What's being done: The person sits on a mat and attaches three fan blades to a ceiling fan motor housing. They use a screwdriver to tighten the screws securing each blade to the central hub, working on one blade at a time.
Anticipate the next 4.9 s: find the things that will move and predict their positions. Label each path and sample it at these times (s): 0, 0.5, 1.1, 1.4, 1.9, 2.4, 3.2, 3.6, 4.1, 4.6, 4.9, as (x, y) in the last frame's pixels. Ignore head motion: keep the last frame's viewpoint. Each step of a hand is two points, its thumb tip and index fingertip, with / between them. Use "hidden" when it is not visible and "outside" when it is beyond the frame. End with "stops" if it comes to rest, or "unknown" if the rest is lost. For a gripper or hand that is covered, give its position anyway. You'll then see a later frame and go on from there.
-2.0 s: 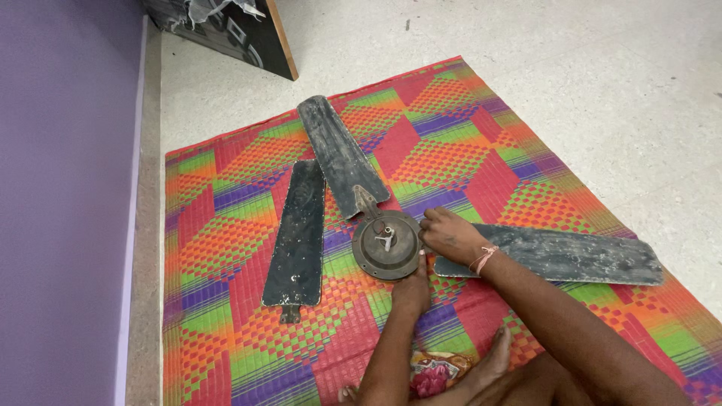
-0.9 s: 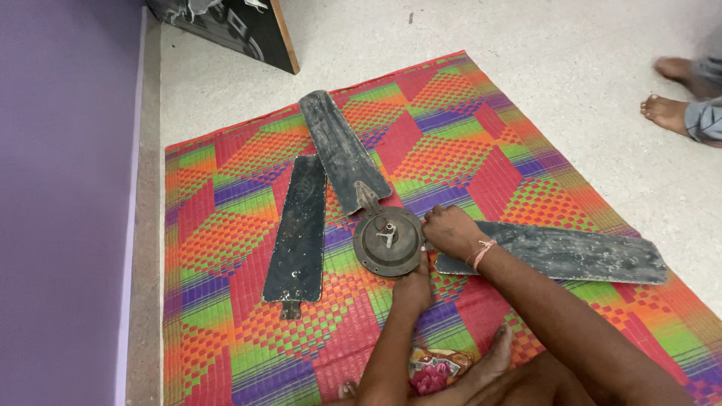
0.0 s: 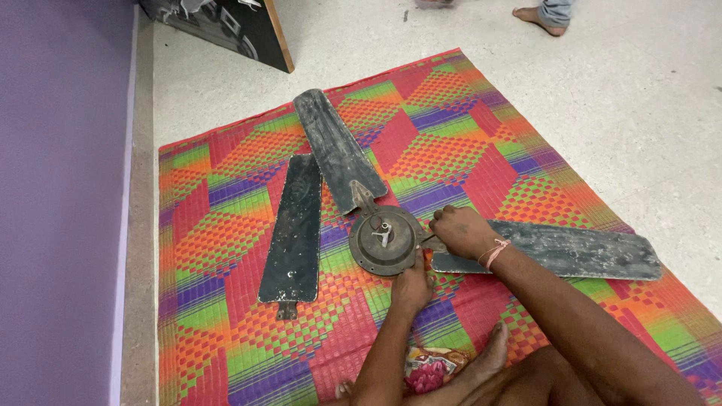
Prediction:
left hand: (429, 280)/(414, 247) (430, 267)/(416, 241) (422, 249)/(422, 248) (421, 248)/(422, 244) (417, 247)/(423, 243) (417, 248)/(422, 244) (423, 273)/(419, 249) (421, 281)/(418, 250) stops
right hand: (449, 238)/(441, 230) (450, 238)/(443, 229) (449, 239)/(443, 231) (450, 235)/(445, 227) (426, 249)/(421, 242) stops

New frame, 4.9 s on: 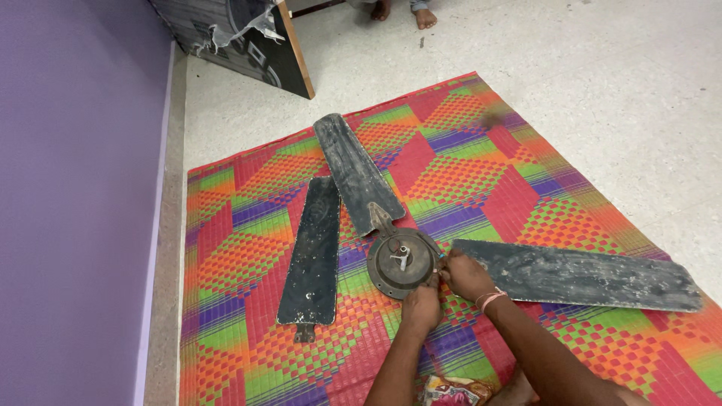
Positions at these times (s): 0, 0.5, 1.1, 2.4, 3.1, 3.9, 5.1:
right hand: (442, 273)/(441, 267) (441, 272)/(445, 269) (440, 271)/(445, 269) (438, 271)/(441, 267) (439, 274)/(447, 268) (468, 262)/(456, 254) (462, 262)/(448, 254)

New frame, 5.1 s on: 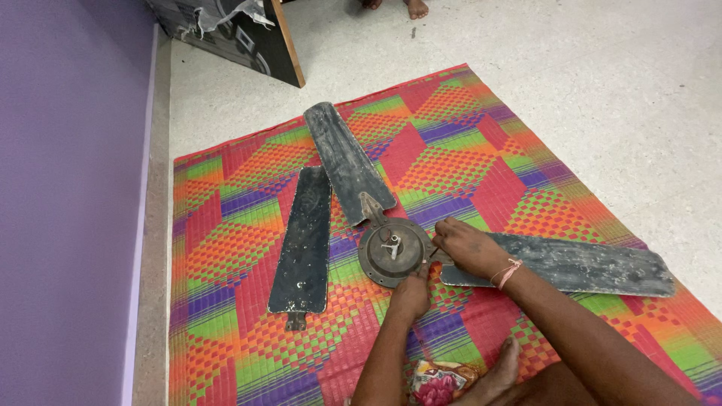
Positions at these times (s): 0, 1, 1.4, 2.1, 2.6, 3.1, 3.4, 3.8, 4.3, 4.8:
left hand: (424, 297)/(424, 261) (422, 295)/(422, 260) (424, 297)/(421, 260) (422, 295)/(423, 261) (423, 293)/(423, 259) (423, 293)/(422, 257) (425, 296)/(422, 261) (442, 280)/(436, 274) (445, 277)/(437, 270) (447, 275)/(439, 270)
right hand: (451, 251)/(437, 243) (435, 245)/(432, 232) (431, 237)/(433, 232) (436, 240)/(432, 229) (425, 246)/(431, 232) (432, 241)/(435, 228) (435, 236)/(434, 229) (436, 241)/(433, 227) stops

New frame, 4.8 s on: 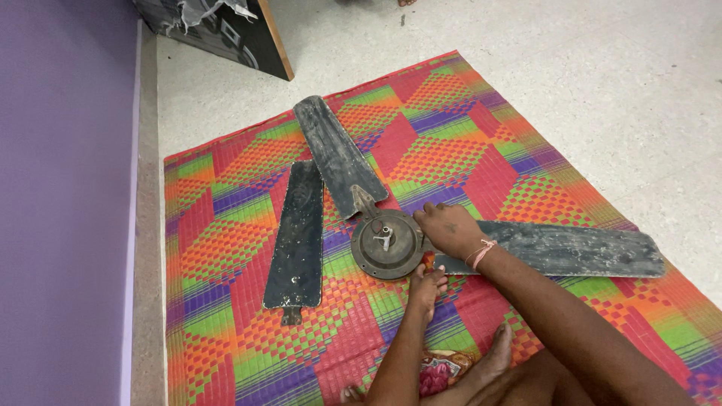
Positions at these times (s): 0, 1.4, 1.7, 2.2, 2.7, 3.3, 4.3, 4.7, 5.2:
left hand: (443, 266)/(435, 260) (442, 267)/(427, 263) (442, 266)/(428, 263) (442, 266)/(424, 264) (442, 266)/(425, 264) (442, 267)/(427, 265) (441, 266)/(423, 265) (441, 267)/(425, 265) (387, 287)/(388, 286)
right hand: (429, 229)/(422, 218) (422, 234)/(427, 220) (423, 234)/(426, 220) (416, 233)/(423, 218) (418, 229)/(427, 218) (417, 232)/(426, 220) (427, 234)/(426, 220) (416, 236)/(420, 222) (458, 239)/(454, 241)

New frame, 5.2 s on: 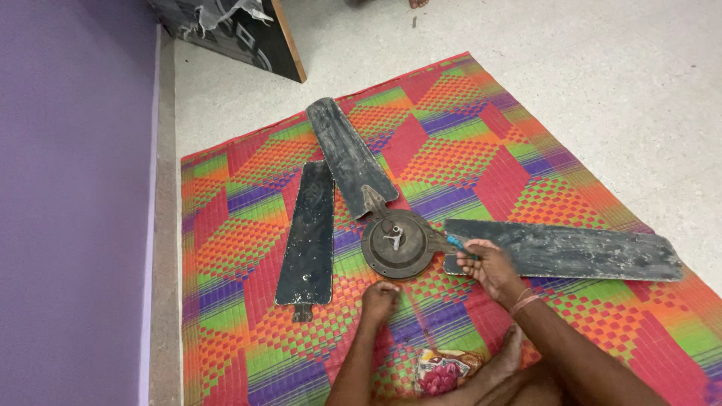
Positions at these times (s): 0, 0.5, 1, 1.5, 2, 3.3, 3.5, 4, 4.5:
dark speckled fan blade: (309, 239) (307, 238) (311, 237) (288, 241) (250, 215) (362, 197) (393, 196) (463, 219) (518, 196)
blue-handled screwdriver: (455, 241) (446, 274) (434, 273) (444, 262) (458, 248) (458, 247) (473, 235) (496, 237) (521, 227)
left hand: (397, 289)/(397, 288) (300, 295)/(266, 293) (285, 292)/(280, 291) (270, 304)/(269, 299) (258, 296)/(255, 292) (313, 266)/(316, 261) (331, 257)/(334, 252) (379, 255)/(383, 252) (387, 274)/(392, 265)
right hand: (468, 242)/(464, 243) (429, 278)/(433, 281) (417, 270)/(418, 270) (428, 260)/(431, 255) (441, 246)/(443, 240) (444, 251)/(448, 235) (454, 231)/(449, 230) (472, 231)/(489, 238) (515, 224)/(514, 223)

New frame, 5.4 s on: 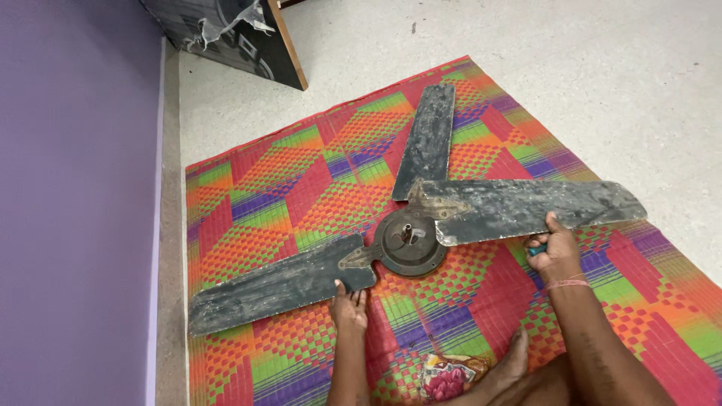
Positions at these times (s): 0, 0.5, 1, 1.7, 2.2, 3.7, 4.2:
dark speckled fan blade: (528, 210) (563, 206) (580, 221) (433, 194) (434, 208) (528, 253) (550, 277)
blue-handled screwdriver: (536, 249) (537, 250) (550, 257) (491, 259) hidden (501, 265) (503, 255)
left hand: (337, 280)/(343, 281) (341, 296)/(346, 298) (390, 282)/(409, 290) (377, 254)/(374, 245) (373, 269)/(373, 261) (466, 292)/(469, 287) (457, 280)/(470, 282)
right hand: (550, 209)/(546, 217) (555, 213)/(549, 219) (574, 228)/(568, 233) (472, 252)/(465, 257) (437, 347)/(430, 340) (486, 269)/(488, 261) (495, 259)/(493, 248)

